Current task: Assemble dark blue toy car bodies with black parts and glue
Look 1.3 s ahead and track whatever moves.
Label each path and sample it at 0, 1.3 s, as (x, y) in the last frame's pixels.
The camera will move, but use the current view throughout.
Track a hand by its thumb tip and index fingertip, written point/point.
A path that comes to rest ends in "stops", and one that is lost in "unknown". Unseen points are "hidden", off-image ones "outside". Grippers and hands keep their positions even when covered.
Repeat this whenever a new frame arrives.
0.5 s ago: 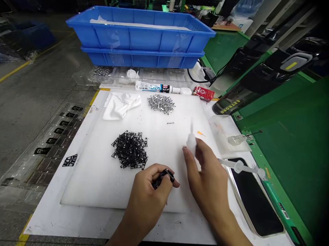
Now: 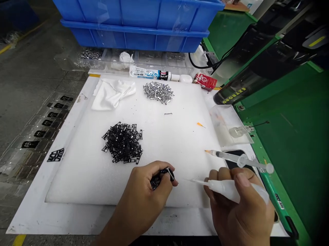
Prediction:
translucent white glue bottle with thin nozzle: (232, 190) (213, 183)
right hand: (230, 170)/(236, 184) (210, 163)/(218, 190)

